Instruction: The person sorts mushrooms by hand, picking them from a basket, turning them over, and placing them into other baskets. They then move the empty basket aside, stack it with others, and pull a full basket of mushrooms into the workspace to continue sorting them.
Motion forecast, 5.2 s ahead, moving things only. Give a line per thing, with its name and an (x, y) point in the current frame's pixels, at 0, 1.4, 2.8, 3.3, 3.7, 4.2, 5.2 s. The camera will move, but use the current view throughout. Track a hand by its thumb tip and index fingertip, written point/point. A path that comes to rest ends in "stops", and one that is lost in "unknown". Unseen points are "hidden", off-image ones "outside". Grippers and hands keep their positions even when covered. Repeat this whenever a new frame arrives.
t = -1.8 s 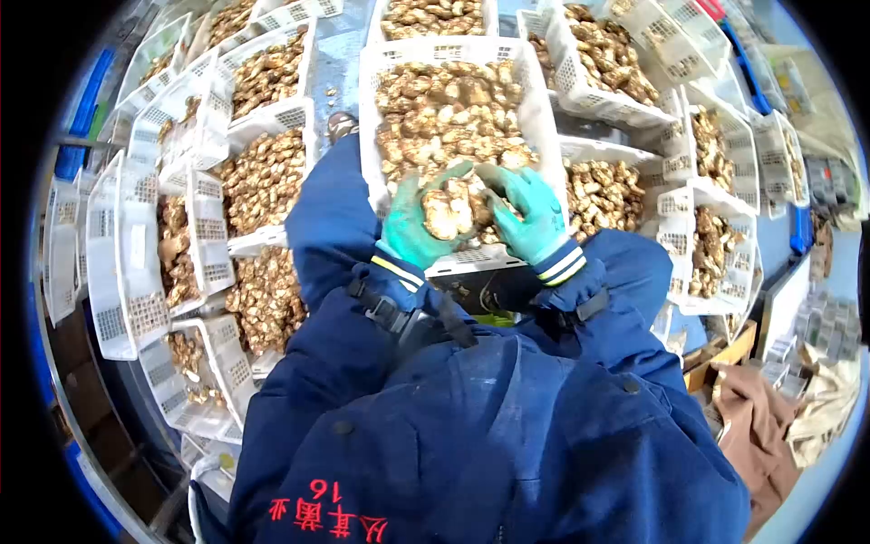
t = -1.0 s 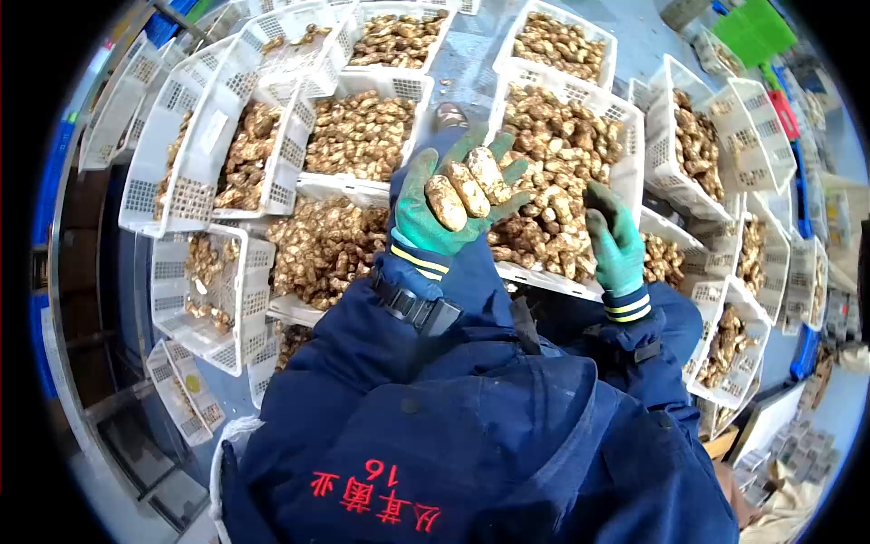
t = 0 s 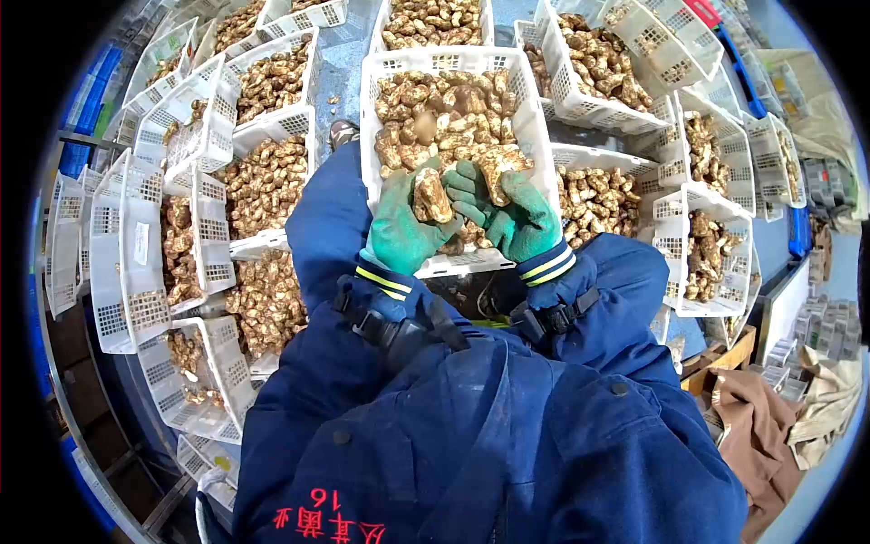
handful of brown and cream mushrooms: (432, 194) (422, 210) (418, 201) (422, 231) hidden hidden (419, 226)
mushroom with split white stem: hidden hidden (496, 163) (447, 210) (457, 205) (463, 204) (467, 190)
left hand: (411, 185)/(436, 166) (411, 194)/(424, 192) (386, 164)/(448, 163) (438, 227)/(437, 191) (446, 213)/(443, 173) (440, 211)/(448, 187) (428, 204)/(436, 179)
right hand: (513, 177)/(469, 164) (456, 189)/(468, 169) (506, 165)/(507, 160) (482, 206)/(462, 180) (466, 215)/(463, 200) (486, 207)/(481, 190) (498, 191)/(478, 186)

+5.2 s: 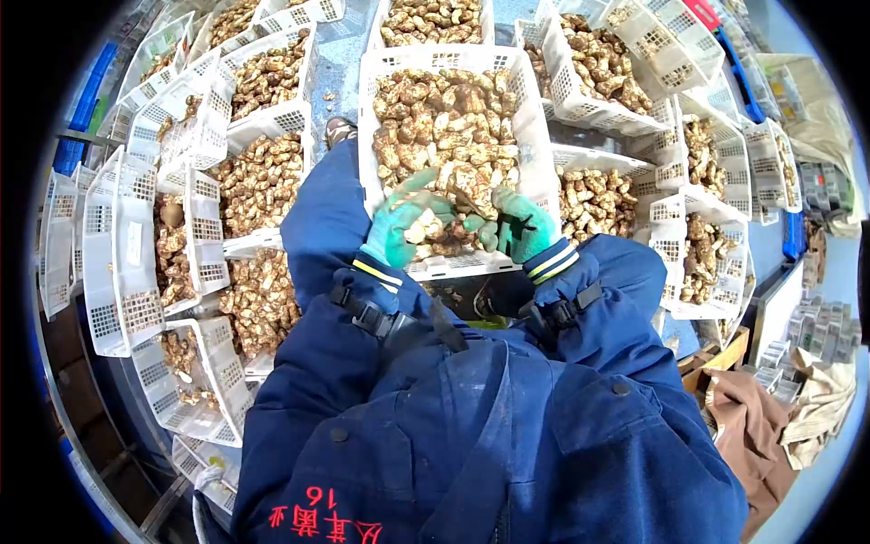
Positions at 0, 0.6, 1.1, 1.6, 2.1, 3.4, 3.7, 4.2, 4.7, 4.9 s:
handful of brown and cream mushrooms: (420, 228) (430, 245) (434, 244) (421, 236) (419, 245) (227, 325) (254, 277) (254, 199) hidden hidden
mushroom with split white stem: (469, 193) (459, 217) (460, 216) (443, 208) (437, 213) (217, 303) hidden hidden hidden hidden
left hand: (429, 207)/(437, 181) (447, 224)/(447, 199) (441, 234)/(443, 202) (423, 225)/(444, 195) (417, 216)/(445, 197) (201, 311)/(209, 286) (236, 250)/(251, 239) (233, 168)/(250, 153) (439, 191)/(468, 186) (445, 191)/(473, 184)
right hand: (501, 195)/(480, 189) (477, 217)/(469, 203) (464, 219)/(477, 210) (499, 189)/(477, 192) (499, 201)/(489, 180) (370, 242)/(363, 225) (442, 228)/(431, 213) (439, 225)/(431, 209) (474, 220)/(466, 192) (505, 201)/(483, 193)

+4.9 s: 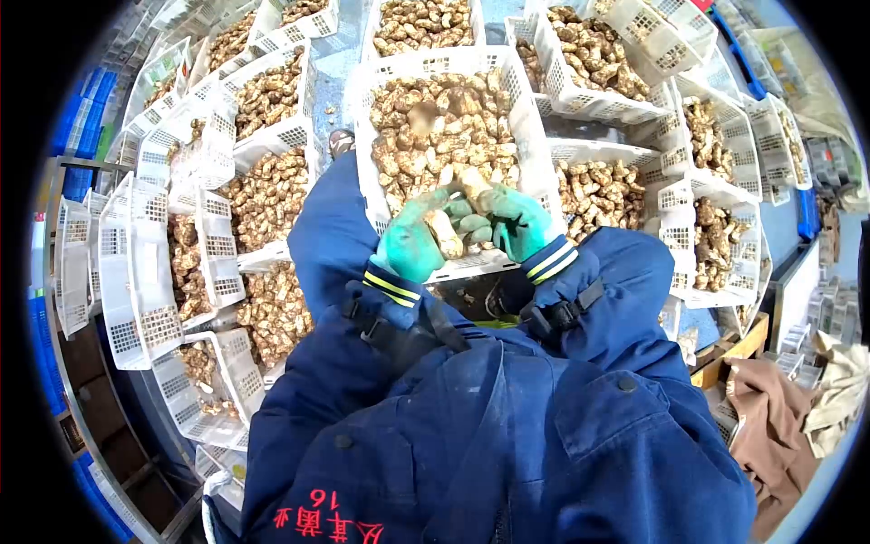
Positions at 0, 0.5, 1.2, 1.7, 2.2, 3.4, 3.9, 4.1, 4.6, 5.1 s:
handful of stubby mottled mushrooms: (444, 233) (414, 232) (344, 198) (382, 213) (386, 203) (330, 184) (338, 183) (338, 184) (360, 180) (421, 210)
brown-capped mushroom: hidden hidden hidden hidden hidden hidden hidden hidden (472, 153) (500, 187)
left hand: (433, 194)/(462, 185) (415, 206)/(427, 189) (313, 185)/(337, 151) (367, 188)/(387, 174) (358, 177)/(398, 154) (292, 179)/(311, 152) (306, 172)/(320, 147) (301, 172)/(323, 147) (308, 167)/(364, 137) (389, 184)/(436, 171)
right hand: (493, 199)/(472, 193) (505, 178)/(508, 157) (488, 160)/(477, 133) (495, 169)/(505, 158) (476, 137)/(479, 127) (484, 147)/(485, 144) (496, 153)/(491, 139) (493, 157)/(491, 148) (470, 162)/(476, 161) (517, 176)/(485, 173)

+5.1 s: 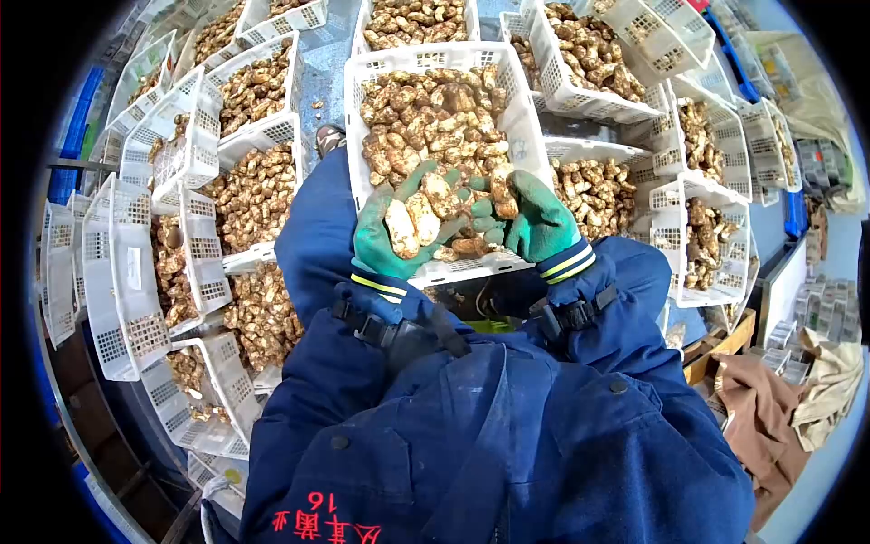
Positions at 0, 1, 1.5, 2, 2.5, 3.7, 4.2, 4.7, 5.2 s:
handful of stubby mottled mushrooms: (420, 215) (412, 236) (415, 214) (424, 217) (428, 216) hidden hidden hidden hidden
brown-capped mushroom: (503, 192) (479, 211) (465, 223) (573, 174) hidden hidden hidden hidden hidden
pair of tan mushrooms: hidden hidden hidden hidden hidden hidden (422, 237) (416, 226) (441, 255)
left hand: (388, 188)/(436, 174) (377, 190)/(440, 183) (394, 192)/(420, 171) (395, 187)/(439, 173) (387, 179)/(442, 171) (411, 240)/(429, 220) (436, 249)/(443, 232) (401, 208)/(415, 188) (458, 273)/(470, 259)
right hand: (521, 181)/(488, 177) (421, 252)/(420, 216) (475, 235)/(472, 198) (595, 164)/(548, 147) (590, 175)/(601, 146) (478, 199)/(479, 179) (419, 197)/(423, 181) (435, 189)/(442, 181) (489, 156)/(490, 139)

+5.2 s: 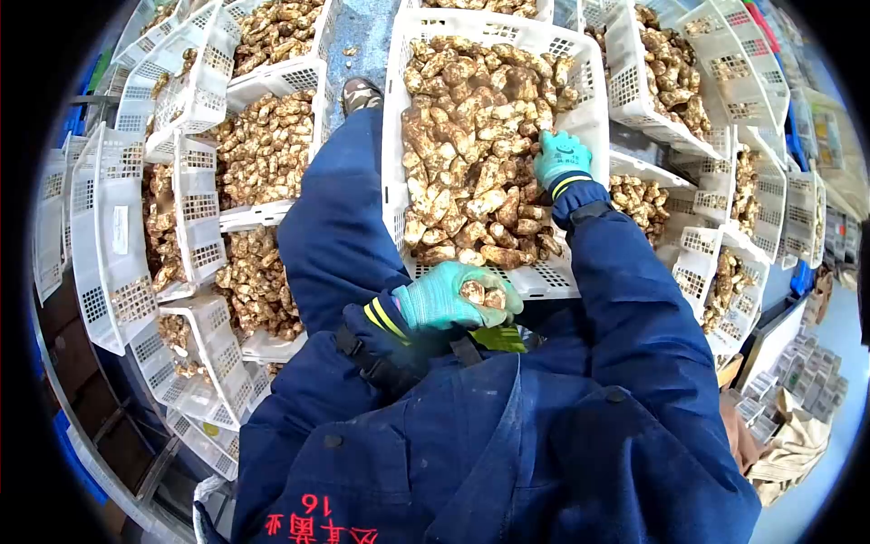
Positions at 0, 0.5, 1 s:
pair of tan mushrooms: (483, 294) (483, 312) (444, 248)
left hand: (500, 322)/(514, 303) (500, 345)/(527, 319) (405, 193)/(484, 198)
right hand: (543, 161)/(548, 141) (536, 179)/(546, 159) (481, 217)/(481, 198)

